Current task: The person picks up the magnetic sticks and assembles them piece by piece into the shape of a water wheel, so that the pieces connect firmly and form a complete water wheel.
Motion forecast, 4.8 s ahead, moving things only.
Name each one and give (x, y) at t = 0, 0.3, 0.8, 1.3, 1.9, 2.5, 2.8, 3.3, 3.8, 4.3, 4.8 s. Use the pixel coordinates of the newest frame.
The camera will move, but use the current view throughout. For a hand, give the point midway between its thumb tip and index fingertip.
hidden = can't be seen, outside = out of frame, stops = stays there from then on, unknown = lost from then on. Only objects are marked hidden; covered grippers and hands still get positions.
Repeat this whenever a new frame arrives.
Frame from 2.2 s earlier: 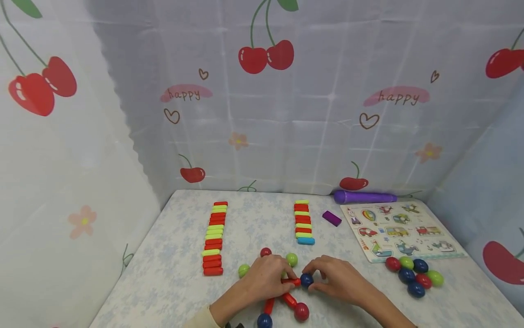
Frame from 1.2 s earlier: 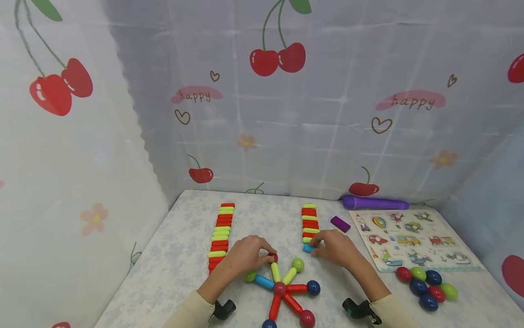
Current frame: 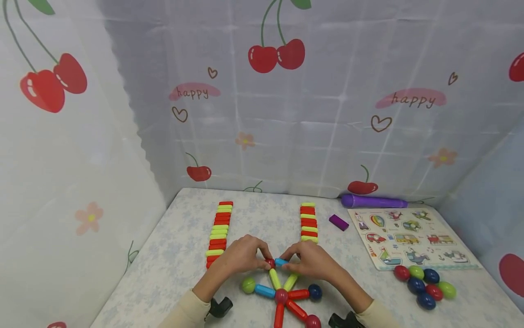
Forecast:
magnetic stick-and-ball wheel: (282, 296) (282, 297) (280, 296) (278, 297) (279, 294) (283, 294) (284, 295) (285, 297) (287, 295) (286, 292) (285, 286)
blue magnetic stick: (282, 263) (282, 266) (280, 267) (277, 268) (272, 265) (266, 272) (267, 272) (264, 275) (264, 277) (259, 279) (256, 280)
lime green magnetic stick: (308, 239) (308, 239) (308, 239) (308, 239) (309, 242) (292, 252) (290, 257) (288, 261) (288, 266) (282, 263) (274, 259)
right hand: (284, 265) (284, 269) (302, 249) (312, 245) (312, 246) (297, 255) (295, 261) (292, 264) (291, 269) (298, 261) (307, 269)

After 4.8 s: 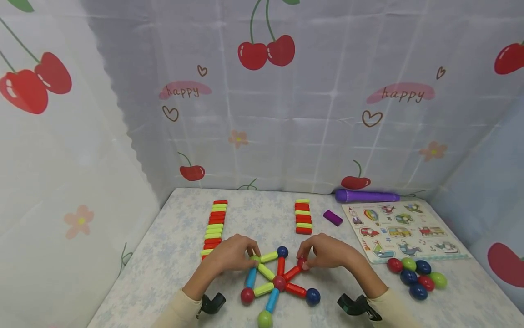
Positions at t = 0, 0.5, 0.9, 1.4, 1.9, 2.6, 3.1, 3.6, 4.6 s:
blue magnetic stick: (251, 278) (255, 292) (255, 291) (254, 300) (254, 299) (254, 300) (254, 303) (255, 297) (280, 319)
lime green magnetic stick: (269, 257) (265, 264) (264, 267) (263, 271) (263, 270) (262, 271) (261, 273) (256, 267) (272, 299)
red magnetic stick: (304, 231) (304, 231) (304, 230) (303, 236) (291, 245) (285, 257) (283, 262) (279, 253) (260, 267)
left hand: (261, 264) (262, 269) (278, 258) (277, 260) (277, 259) (276, 259) (276, 260) (269, 254) (268, 261)
right hand: (302, 265) (298, 260) (305, 235) (308, 240) (294, 248) (288, 260) (287, 265) (302, 265) (294, 257)

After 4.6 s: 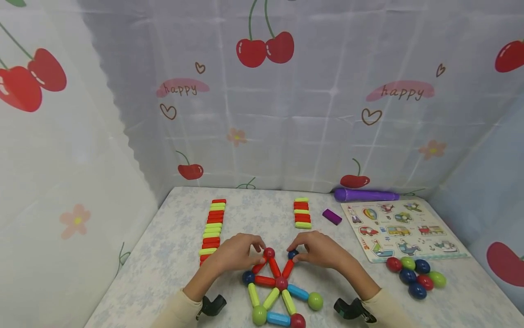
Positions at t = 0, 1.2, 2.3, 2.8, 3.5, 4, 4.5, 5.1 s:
magnetic stick-and-ball wheel: (282, 283) (281, 289) (282, 288) (282, 288) (278, 282) (276, 291) stops
blue magnetic stick: (278, 319) (280, 322) (281, 323) (281, 324) (289, 317) (297, 321) stops
lime green magnetic stick: (271, 299) (272, 305) (272, 305) (272, 306) (257, 307) (262, 323) stops
red magnetic stick: (259, 267) (258, 272) (258, 271) (257, 271) (250, 275) (246, 294) stops
lime green magnetic stick: (303, 225) (308, 232) (282, 256) (280, 260) (270, 256) (259, 267) stops
red magnetic stick: (302, 220) (302, 220) (302, 220) (302, 220) (302, 220) (307, 236) (291, 249) (282, 262)
left hand: (267, 260) (271, 259) (272, 259) (271, 259) (259, 260) (255, 269) (275, 259) (276, 260)
right hand: (293, 257) (312, 236) (285, 258) (283, 260) (307, 227) (311, 239) (296, 253) (286, 265)

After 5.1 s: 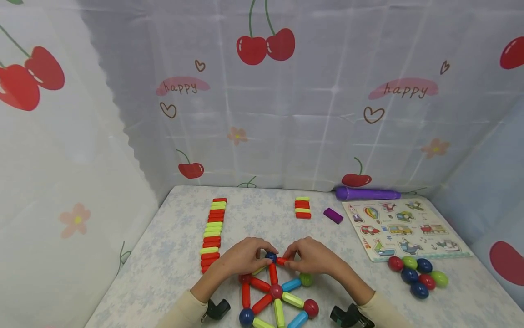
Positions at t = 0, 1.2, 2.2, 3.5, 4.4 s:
blue magnetic stick: (298, 321) (302, 306) (310, 287) (307, 287) (301, 283)
lime green magnetic stick: (263, 323) (275, 322) (297, 317) (301, 320) (303, 316)
red magnetic stick: (246, 294) (247, 302) (264, 315) (264, 323) hidden
lime green magnetic stick: (260, 270) (251, 271) (251, 282) (248, 296) (246, 312)
red magnetic stick: (283, 261) (277, 258) (268, 258) (258, 269) (250, 277)
red magnetic stick: (303, 216) (303, 216) (303, 216) (288, 257) (277, 262)
left hand: (277, 259) (269, 259) (261, 265) (268, 263) (271, 263)
right hand: (286, 264) (293, 260) (310, 222) (295, 259) (291, 267)

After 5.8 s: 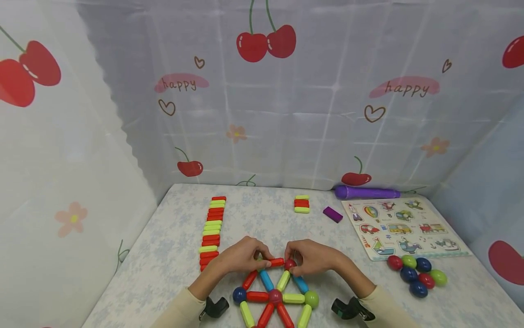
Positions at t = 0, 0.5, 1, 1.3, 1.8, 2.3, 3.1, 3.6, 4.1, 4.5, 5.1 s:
magnetic stick-and-ball wheel: (275, 297) (276, 297) (283, 287) stops
blue magnetic stick: (300, 283) (300, 283) (307, 273) (308, 273) (308, 273) (308, 272) (308, 272) (308, 272) (308, 272) (308, 272) (306, 268)
lime green magnetic stick: (305, 316) (305, 316) (311, 305) stops
lime green magnetic stick: (246, 313) (247, 314) (256, 303) stops
red magnetic stick: (250, 280) (248, 281) (256, 273) (258, 269) stops
red magnetic stick: hidden hidden (210, 269) (210, 269) (212, 269) (214, 271) (286, 277) stops
red magnetic ball: (395, 262) (395, 262) (395, 262) (395, 262) (395, 262) (395, 262) (396, 262) (397, 261) (357, 260) (315, 259) (288, 270)
left hand: (274, 265) (275, 267) (279, 257) (262, 248) (220, 277) (219, 276) (289, 278) (277, 272) (252, 284) (252, 283) (244, 276)
right hand: (292, 267) (291, 266) (297, 259) (298, 258) (299, 259) (320, 257) (382, 258) (393, 261) unknown

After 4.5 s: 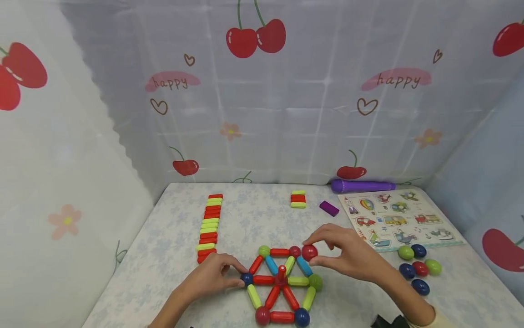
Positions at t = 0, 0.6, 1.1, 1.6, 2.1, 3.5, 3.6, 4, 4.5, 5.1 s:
red magnetic ball: (309, 252) (283, 265) stops
red magnetic stick: (202, 260) (206, 259) (208, 258) (254, 262) (265, 263) stops
red magnetic stick: (206, 252) (206, 252) (206, 252) (206, 252) (206, 252) (235, 257) (240, 262) (245, 270) stops
left hand: (249, 279) (241, 272) (213, 263) (257, 264) (268, 264) (238, 258) (241, 262) (247, 270) stops
right hand: (311, 252) (282, 266) (282, 267) (282, 268) (282, 268) (282, 268) (282, 268) (282, 268) (288, 261) (396, 243)

